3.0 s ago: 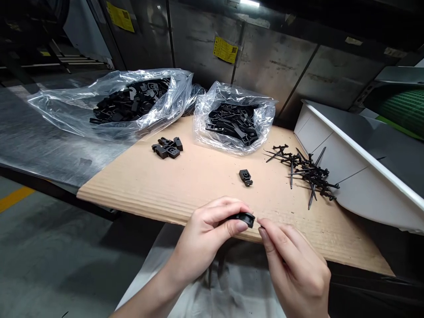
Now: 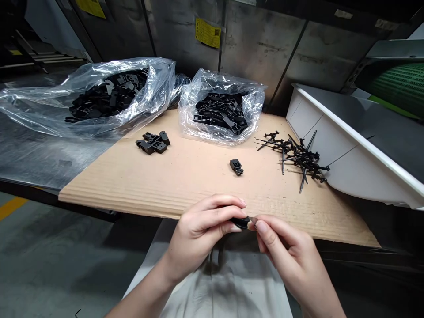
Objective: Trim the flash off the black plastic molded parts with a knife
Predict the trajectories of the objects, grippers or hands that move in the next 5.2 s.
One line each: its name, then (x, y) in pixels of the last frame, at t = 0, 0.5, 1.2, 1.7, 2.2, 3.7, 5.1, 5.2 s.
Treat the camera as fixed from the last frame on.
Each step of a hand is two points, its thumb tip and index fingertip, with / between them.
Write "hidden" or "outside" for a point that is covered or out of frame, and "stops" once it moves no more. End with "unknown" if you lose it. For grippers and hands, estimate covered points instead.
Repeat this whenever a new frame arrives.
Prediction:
small metal trimming knife: (253, 221) (263, 231) (256, 232) (262, 237) (255, 227) (274, 234) (253, 226) (253, 226)
short black molded clip: (240, 223) (242, 227) (244, 231) (244, 230) (239, 222) (241, 223) (242, 218) (242, 218)
left hand: (236, 221)/(252, 219) (239, 229)/(257, 227) (238, 231)/(257, 230) (241, 234)/(255, 226) (241, 223)/(249, 221) (241, 226)/(251, 224) (243, 221)/(253, 216) (242, 220)/(252, 215)
right hand: (257, 222)/(251, 241) (263, 229)/(257, 249) (261, 232)/(255, 249) (262, 241)/(253, 243) (256, 240)/(247, 222) (256, 227)/(251, 229) (257, 234)/(246, 233) (256, 233)/(246, 232)

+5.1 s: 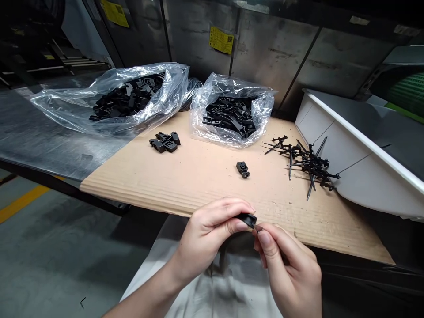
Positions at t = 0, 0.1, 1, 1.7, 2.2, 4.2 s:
small metal trimming knife: (258, 229) (258, 229) (257, 230) (260, 234) (265, 263) (275, 227)
left hand: (248, 222)/(258, 218) (247, 221)/(258, 217) (249, 222)/(258, 217) (250, 228)/(264, 222) (250, 227)/(264, 223) (247, 176)/(253, 180)
right hand: (261, 237)/(251, 235) (261, 236)/(251, 234) (257, 240)/(249, 227) (265, 239)/(256, 249) (260, 249)/(253, 276) (258, 222)/(254, 230)

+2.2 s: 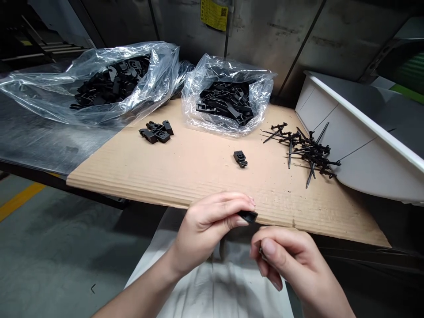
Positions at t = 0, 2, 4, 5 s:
small metal trimming knife: (262, 252) (273, 215) outside (257, 204)
short black molded clip: (240, 159) (243, 160) (231, 184) (242, 194)
black plastic branched runner: hidden hidden (394, 46) (264, 146)
long flat black molded lever: hidden hidden (363, 57) (245, 148)
left hand: (247, 217)/(261, 212) (244, 165)/(250, 169) (236, 195)/(243, 188) (241, 197)/(255, 193)
right hand: (258, 238)/(250, 264) (256, 211)/(252, 220) outside (264, 216)/(251, 207)

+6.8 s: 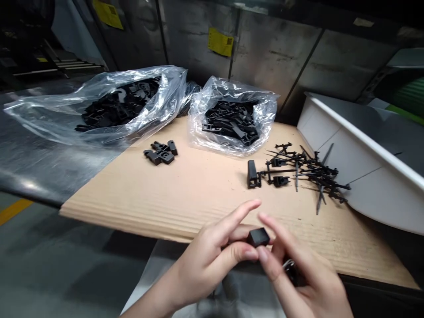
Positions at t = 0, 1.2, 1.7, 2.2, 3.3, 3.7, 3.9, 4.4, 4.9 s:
small metal trimming knife: (289, 268) hidden (316, 185) (351, 243) outside (375, 245) (327, 259) (348, 285) (331, 251)
black plastic branched runner: (272, 172) (272, 172) (269, 180) (272, 217) (291, 239) (323, 212) stops
long flat black molded lever: (252, 174) (252, 174) (249, 179) (233, 191) (238, 207) (235, 209) (223, 178) stops
short black molded clip: (281, 181) (281, 181) (280, 192) (285, 246) (264, 204) (262, 207) (258, 215) (273, 227) (262, 246)
short black molded clip: (278, 163) (278, 163) (280, 170) (290, 217) hidden hidden hidden (224, 193) (224, 193)
left hand: (253, 250)/(260, 204) (259, 266)/(270, 265) (249, 228)/(253, 218) (240, 197)/(242, 185) (271, 196)/(272, 188) (265, 199)/(265, 192) (264, 215)/(264, 207) (275, 234)/(270, 224) (264, 254)/(274, 241)
right hand: (264, 253)/(259, 224) outside (292, 179)/(282, 182) (310, 228)/(298, 227) (347, 285)/(331, 271) (333, 216)/(328, 201) (307, 240)/(300, 235) (301, 260)/(289, 253) (296, 244)/(291, 231)

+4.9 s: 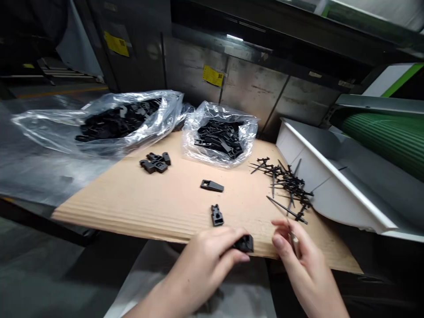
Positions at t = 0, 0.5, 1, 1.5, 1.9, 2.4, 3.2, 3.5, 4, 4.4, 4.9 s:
small metal trimming knife: (293, 239) (262, 238) (253, 242) (274, 233) (253, 235) (262, 240) (255, 233) (255, 237) (270, 246) (255, 246) (263, 231)
short black molded clip: (243, 244) (245, 232) (244, 233) (244, 233) (244, 234) (245, 230) (244, 233) (245, 235) (244, 232) (242, 235) (241, 239)
left hand: (243, 246)/(252, 236) (241, 239)/(253, 229) (240, 236)/(252, 231) (242, 237)/(252, 230) (240, 237)/(251, 227) (239, 233)/(251, 225) (243, 239)/(257, 230) (241, 240)/(256, 228) (239, 236)/(252, 227) (236, 238)/(250, 228) (239, 242)/(252, 230)
right hand: (267, 235)/(266, 228) (263, 247)/(253, 236) (258, 252)/(248, 246) (277, 241)/(268, 235) (258, 237)/(252, 252) (263, 243)/(261, 263) (260, 236)/(253, 245) (259, 242)/(254, 258) (266, 256)/(257, 248) (258, 259)/(249, 240) (266, 245)/(259, 237)

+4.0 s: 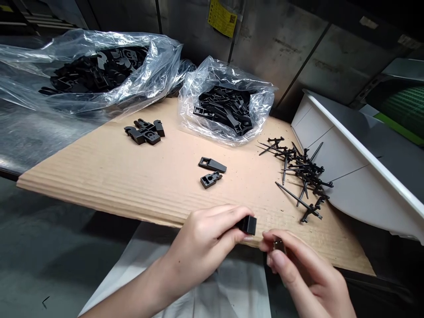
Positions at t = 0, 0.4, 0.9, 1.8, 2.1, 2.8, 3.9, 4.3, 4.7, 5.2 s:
small metal trimming knife: (278, 245) (258, 241) (269, 224) (266, 236) (264, 234) (263, 240) (274, 242) (260, 238) (264, 240) (281, 265)
short black molded clip: (248, 225) (245, 229) (244, 233) (246, 230) (247, 227) (248, 236) (244, 233) (245, 233) (247, 235) (244, 243)
left hand: (240, 227)/(258, 220) (236, 229)/(256, 221) (240, 235)/(258, 225) (246, 234)/(260, 236) (246, 232)/(254, 237) (246, 235)/(259, 236) (251, 239)/(257, 235) (252, 239)/(257, 240) (254, 243)/(254, 252) (246, 246)/(260, 245)
right hand: (271, 254)/(262, 246) (261, 255)/(251, 233) (271, 240)/(263, 229) (270, 247)/(264, 246) (269, 245)/(263, 242) (269, 250)/(261, 258) (273, 257)/(264, 243) (263, 251)/(253, 244) (266, 251)/(259, 241) (278, 250)/(267, 237)

